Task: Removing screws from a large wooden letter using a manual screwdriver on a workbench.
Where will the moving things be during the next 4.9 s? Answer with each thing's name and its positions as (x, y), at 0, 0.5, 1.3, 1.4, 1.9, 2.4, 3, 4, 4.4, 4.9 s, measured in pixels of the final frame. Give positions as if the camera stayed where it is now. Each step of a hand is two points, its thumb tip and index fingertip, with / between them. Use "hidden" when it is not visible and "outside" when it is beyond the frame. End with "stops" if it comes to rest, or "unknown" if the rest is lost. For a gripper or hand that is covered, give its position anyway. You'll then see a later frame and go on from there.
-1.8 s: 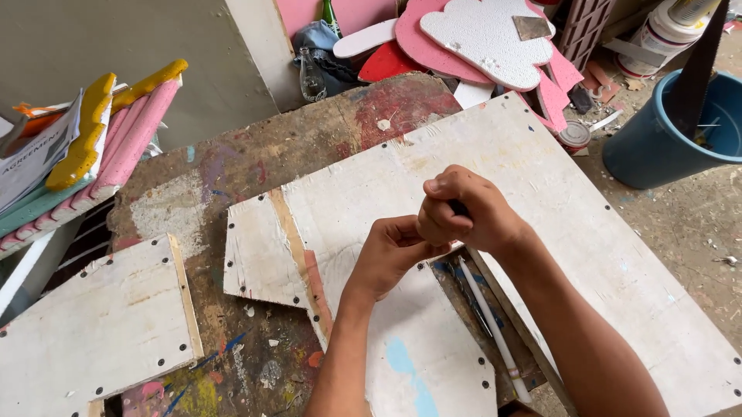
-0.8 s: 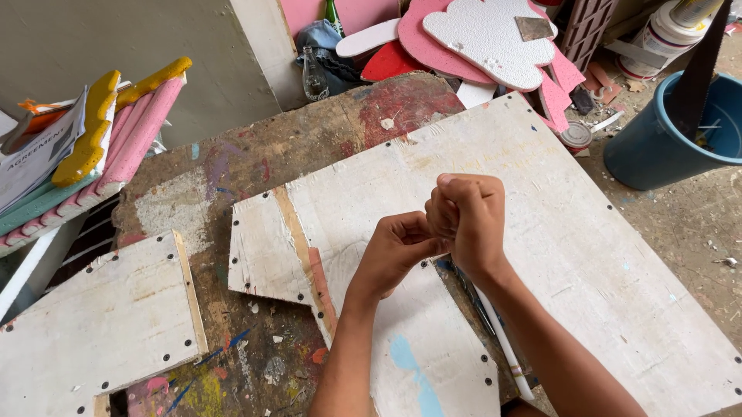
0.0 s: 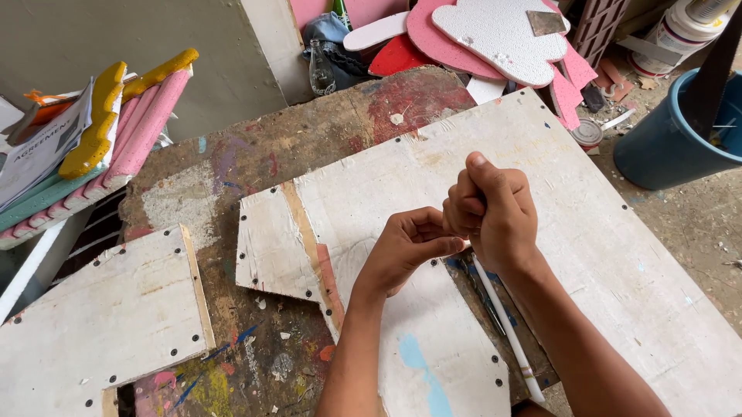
red-handled screwdriver: (470, 232) (461, 219) (452, 210) (449, 209) (450, 221) (465, 218) (463, 226) (450, 234) (461, 214) (464, 213)
left hand: (465, 247)/(461, 232) (452, 230)/(461, 217) (444, 218)/(450, 210) (445, 220)/(451, 207) (448, 229)/(457, 221) (456, 235)/(463, 220) (465, 246)/(438, 231) (462, 243)/(423, 245) (453, 227)/(471, 216) (457, 225)/(470, 222)
right hand: (479, 154)/(480, 219) (455, 160)/(465, 205) (433, 143)/(441, 189) (436, 140)/(435, 183) (438, 157)/(449, 219) (444, 190)/(506, 224) (461, 212)/(500, 227) (465, 242)/(448, 245) (450, 210)/(475, 225) (449, 189)/(492, 198)

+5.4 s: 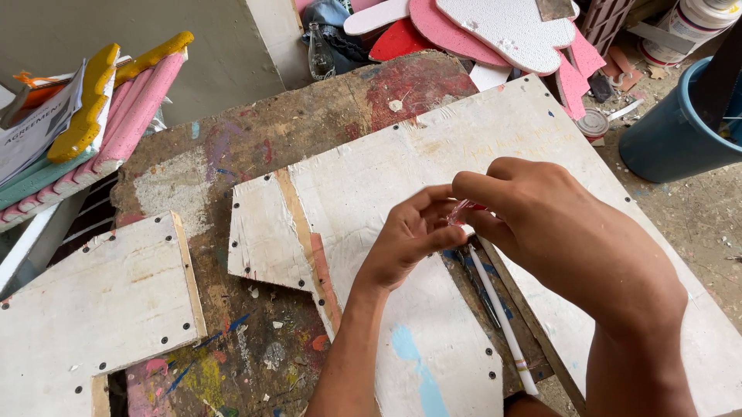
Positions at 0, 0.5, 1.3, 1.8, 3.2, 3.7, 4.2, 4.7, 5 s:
red-handled screwdriver: (463, 211) (454, 193) (446, 222) (447, 216) (438, 202) (450, 205) (455, 206) (456, 202) (462, 195)
left hand: (464, 235)/(466, 191) (458, 229)/(435, 218) (443, 212)/(459, 238) (448, 218)/(458, 210) (427, 202)/(448, 214) (441, 202)/(457, 197) (458, 226)/(440, 212) (472, 228)/(450, 212) (452, 211)/(442, 204)
right hand: (467, 224)/(470, 215) (444, 224)/(439, 218) (443, 198)/(477, 211) (449, 212)/(460, 217) (449, 200)/(415, 184) (457, 192)/(460, 165) (489, 165)/(437, 199) (469, 198)/(459, 177) (489, 165)/(444, 174)

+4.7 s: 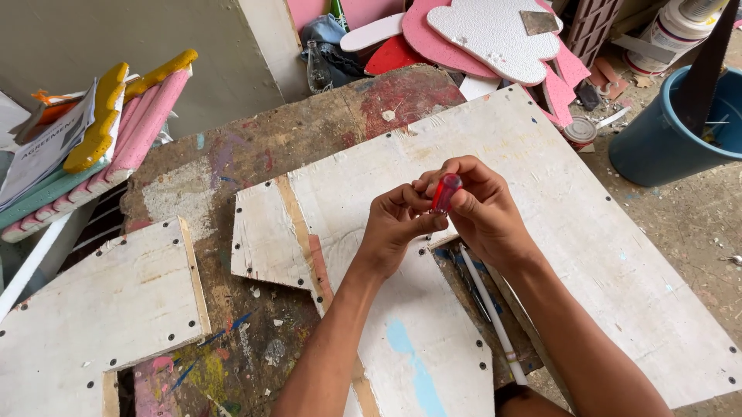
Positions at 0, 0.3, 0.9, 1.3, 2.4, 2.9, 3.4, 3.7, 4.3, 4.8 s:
left hand: (458, 224)/(438, 210) (440, 209)/(431, 204) (440, 204)/(414, 202) (434, 204)/(414, 205) (443, 209)/(414, 207) (443, 212)/(413, 209) (441, 215)/(413, 211) (439, 209)/(408, 208) (444, 209)/(411, 209) (446, 214)/(413, 210)
right hand: (453, 195)/(445, 177) (472, 165)/(432, 175) (452, 180)/(438, 161) (455, 173)/(428, 176) (461, 198)/(424, 178) (454, 182)/(423, 189) (453, 183)/(423, 193) (449, 193)/(422, 175) (457, 184)/(423, 173) (452, 175)/(422, 192)

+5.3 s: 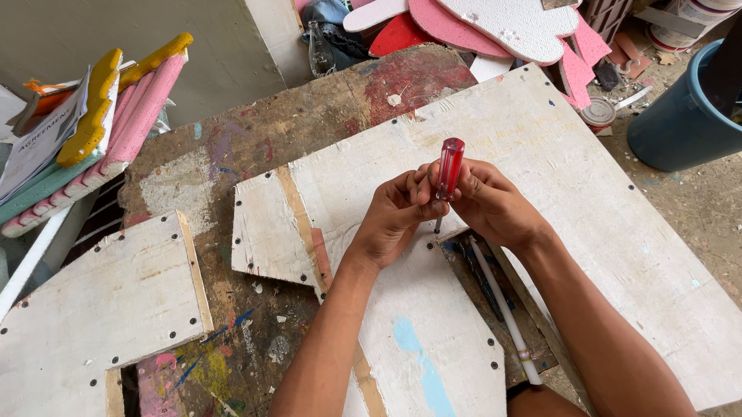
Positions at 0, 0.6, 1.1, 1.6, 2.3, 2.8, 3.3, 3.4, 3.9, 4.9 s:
left hand: (452, 205)/(416, 204) (450, 206)/(419, 203) (447, 203)/(416, 202) (444, 198)/(418, 201) (438, 187)/(418, 188) (434, 183)/(415, 187) (432, 181)/(419, 183) (433, 185)/(421, 182) (436, 190)/(421, 183) (441, 197)/(424, 168)
right hand: (461, 165)/(426, 181) (459, 162)/(423, 182) (449, 175)/(426, 162) (462, 157)/(427, 188) (464, 160)/(424, 174) (459, 161)/(421, 174) (457, 169)/(431, 174) (463, 174)/(431, 172) (464, 158)/(430, 185) (455, 160)/(418, 178)

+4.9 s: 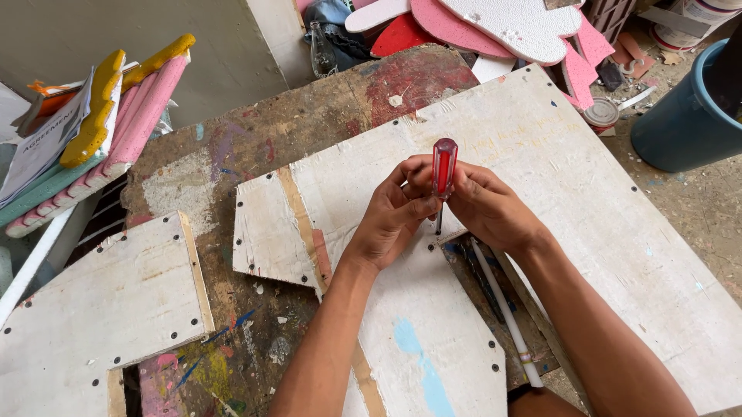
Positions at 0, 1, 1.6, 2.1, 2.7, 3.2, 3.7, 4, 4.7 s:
left hand: (443, 198)/(426, 169) (440, 197)/(415, 180) stops
right hand: (457, 162)/(420, 179) (493, 157)/(420, 176) (467, 165)/(433, 185) (462, 172)/(429, 177) (456, 173)/(428, 173) (459, 168)/(426, 181) (448, 179)/(415, 169) (457, 172)/(424, 181) (456, 174)/(421, 174)

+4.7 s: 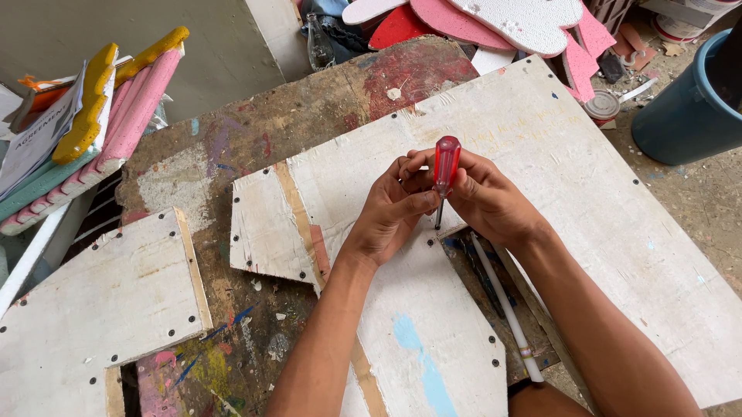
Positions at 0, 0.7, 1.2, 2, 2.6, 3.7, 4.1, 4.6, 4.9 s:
left hand: (441, 196)/(413, 175) (446, 209)/(409, 176) (449, 208)/(412, 177) (440, 199)/(413, 173) (444, 200)/(408, 172) (446, 209)/(413, 178) (444, 201)/(418, 173) (437, 185)/(436, 169) (440, 191)/(435, 178)
right hand: (454, 168)/(419, 169) (453, 171)/(423, 173) (450, 175)/(414, 172) (471, 156)/(421, 168) (436, 206)/(428, 160) (449, 186)/(442, 189) (451, 187)/(431, 166) (445, 193)/(447, 167) (451, 193)/(447, 172)

